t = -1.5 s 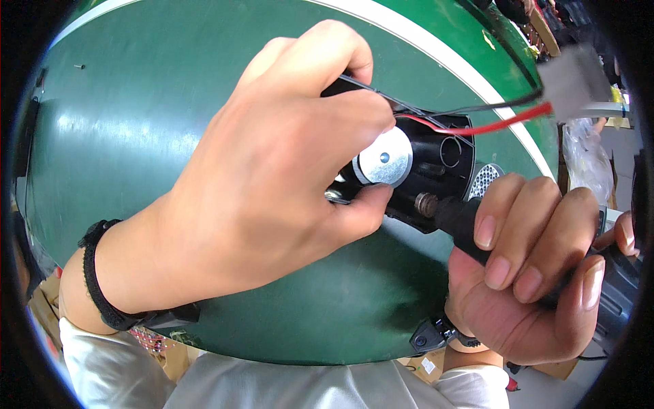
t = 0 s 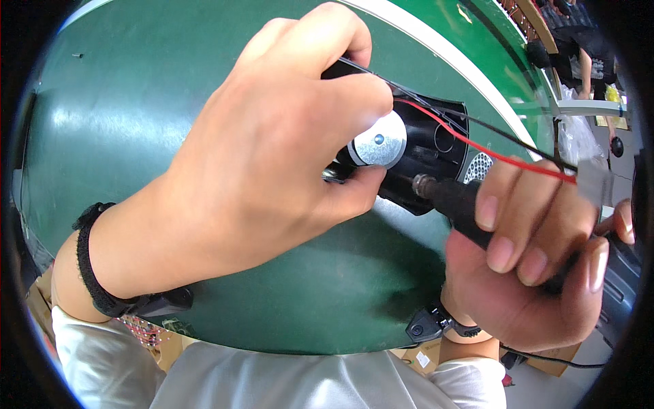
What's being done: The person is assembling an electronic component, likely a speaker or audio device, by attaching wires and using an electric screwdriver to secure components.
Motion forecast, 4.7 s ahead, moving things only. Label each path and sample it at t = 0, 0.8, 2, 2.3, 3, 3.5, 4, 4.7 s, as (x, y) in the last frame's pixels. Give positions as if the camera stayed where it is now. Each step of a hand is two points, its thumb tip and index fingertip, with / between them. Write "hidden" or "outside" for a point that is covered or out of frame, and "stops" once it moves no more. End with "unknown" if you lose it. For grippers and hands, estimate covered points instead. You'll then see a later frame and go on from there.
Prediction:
black plastic housing with speaker and wires: (388, 143) (382, 136) (394, 132) (394, 132) (383, 128) (389, 129) (389, 130) (382, 110)
black electric screwdriver: (572, 261) (570, 271) (602, 296) (601, 270) (580, 206) (581, 214) (572, 232) (611, 268)
left hand: (347, 160)/(392, 104) (341, 155)/(388, 102) (372, 219)/(379, 201) (353, 188)/(385, 155) (339, 154)/(385, 102) (348, 154)/(384, 104) (350, 153)/(387, 108) (332, 106)/(360, 66)
right hand: (602, 263)/(622, 210) (616, 290)/(577, 303) (602, 308)/(621, 262) unknown

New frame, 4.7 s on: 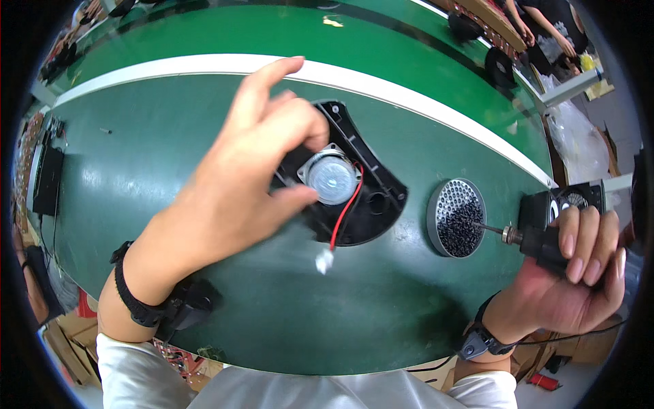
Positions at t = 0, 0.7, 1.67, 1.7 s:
black plastic housing with speaker and wires: (339, 180) (356, 163) (356, 185) (356, 185)
black electric screwdriver: (603, 254) (570, 204) (562, 190) (562, 190)
left hand: (303, 183)/(311, 150) (298, 233)/(331, 154) (321, 222)/(356, 153) (322, 223)/(357, 154)
right hand: (619, 261)/(628, 224) (542, 180)/(554, 152) (532, 168)/(543, 149) (531, 168)/(542, 148)

